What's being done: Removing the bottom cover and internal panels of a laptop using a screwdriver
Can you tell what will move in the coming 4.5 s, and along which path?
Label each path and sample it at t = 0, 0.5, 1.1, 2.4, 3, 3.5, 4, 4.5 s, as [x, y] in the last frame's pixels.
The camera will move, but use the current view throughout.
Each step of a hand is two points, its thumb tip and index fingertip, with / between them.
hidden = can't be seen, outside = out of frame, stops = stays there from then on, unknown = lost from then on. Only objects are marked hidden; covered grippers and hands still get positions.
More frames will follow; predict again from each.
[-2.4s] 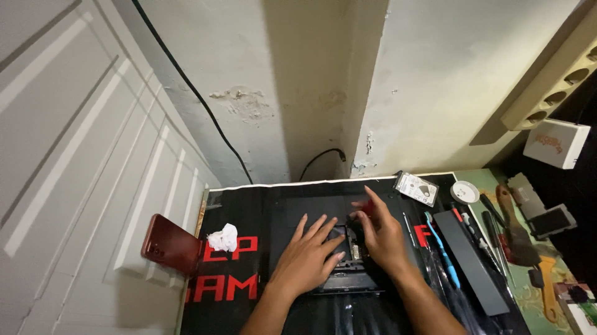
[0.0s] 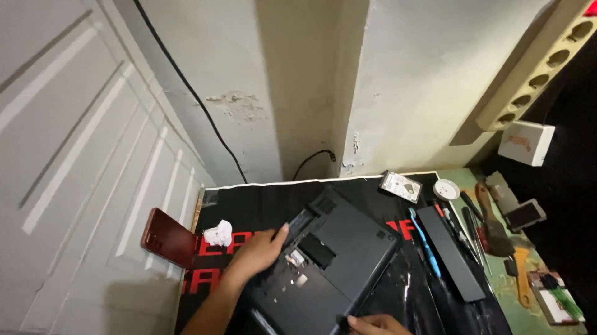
dark gray laptop: [322, 272] [333, 259] [334, 253] [329, 251] stops
red-handled screwdriver: hidden hidden hidden [336, 211] [322, 226] [317, 232] [315, 241] [311, 244]
left hand: [287, 225]/[282, 243] [306, 198]/[298, 214] [308, 198]/[309, 199] [302, 226]/[313, 224] [299, 231]/[309, 233] stops
right hand: [346, 318]/outside [320, 301]/[308, 315] [307, 314]/[303, 323] [335, 214]/[339, 191] [319, 238]/[319, 214] [319, 243]/[312, 222] [317, 246]/[308, 236] [315, 246]/[309, 236]

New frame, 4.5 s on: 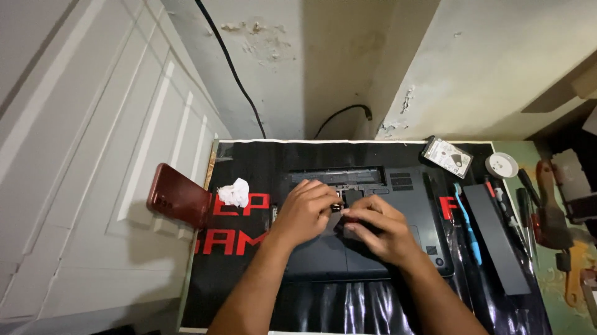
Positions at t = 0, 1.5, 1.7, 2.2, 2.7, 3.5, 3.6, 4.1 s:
left hand: [330, 205]/[340, 205] [344, 223]/[334, 230] [347, 224]/[337, 226] [354, 228]/[345, 219] [355, 227]/[341, 222] [356, 230]/[346, 223] stops

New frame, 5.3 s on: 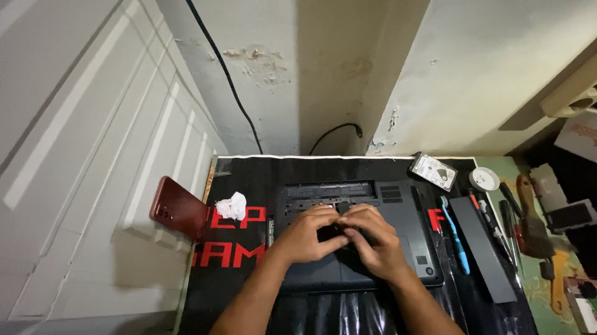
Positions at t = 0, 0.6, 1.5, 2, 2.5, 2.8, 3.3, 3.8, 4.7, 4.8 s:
dark gray laptop: [354, 234] [354, 234] [354, 234] [354, 234] [354, 234] [354, 234] [348, 233] [348, 213] stops
red-handled screwdriver: [340, 228] [340, 227] [341, 227] [338, 226] [342, 228] [346, 224] hidden hidden [445, 168] [447, 168]
silver laptop hard drive: [433, 172] [433, 172] [433, 172] [433, 172] [433, 172] [433, 172] [433, 172] [433, 172] [439, 165] [442, 165]
left hand: [347, 238]/[346, 232] [345, 238]/[338, 227] [345, 236]/[344, 233] [345, 235]/[342, 226] [344, 237]/[339, 230] [333, 233]/[331, 210] [282, 196]/[263, 208] [283, 185]/[267, 187] stops
right hand: [345, 230]/[340, 222] [338, 235]/[340, 222] [343, 233]/[339, 222] [344, 228]/[343, 214] [339, 233]/[339, 220] [347, 227]/[346, 212] [415, 203]/[426, 215] [405, 199]/[419, 194] [437, 179]/[436, 159] [442, 180]/[439, 158]

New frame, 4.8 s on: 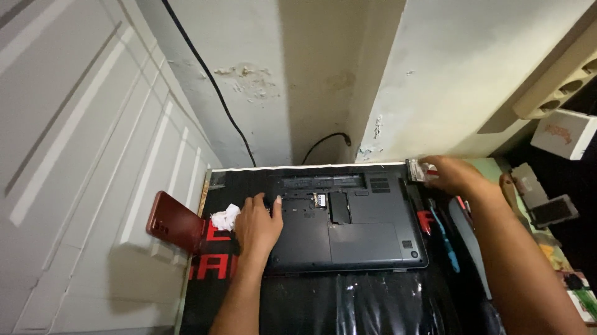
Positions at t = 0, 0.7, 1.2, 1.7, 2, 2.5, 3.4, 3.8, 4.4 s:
red-handled screwdriver: [432, 173] [365, 182] [348, 200] [345, 202] [333, 210] [334, 212] [352, 199] [346, 203] [331, 217]
left hand: [276, 198]/[261, 196] [276, 199]/[261, 195] [311, 217]/[319, 212] [313, 221]/[320, 217] [323, 220]/[328, 212] [312, 228]/[323, 215] [325, 213]/[324, 224] [320, 214]/[322, 224] [321, 219]/[323, 222]
right hand: [427, 185]/[424, 164] [359, 189]/[362, 171] [346, 204]/[354, 186] [339, 208]/[345, 192] [332, 219]/[331, 200] [338, 219]/[336, 199] [346, 206]/[353, 182] [339, 210]/[344, 189] [328, 220]/[326, 208]

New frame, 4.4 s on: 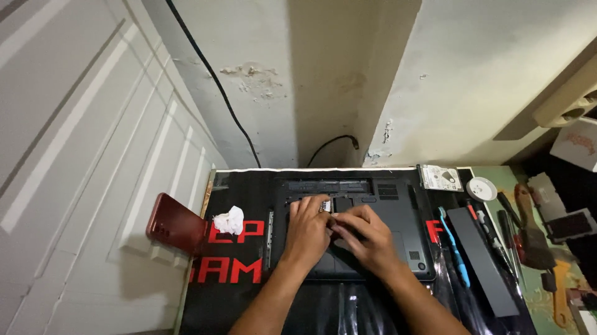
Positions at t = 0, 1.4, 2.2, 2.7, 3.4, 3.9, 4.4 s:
red-handled screwdriver: [337, 223] hidden [354, 217] [365, 204] stops
right hand: [334, 227]/[333, 215] [335, 219]/[326, 209] [356, 213]/[355, 196] [360, 209]/[368, 188] [354, 213]/[359, 197] stops

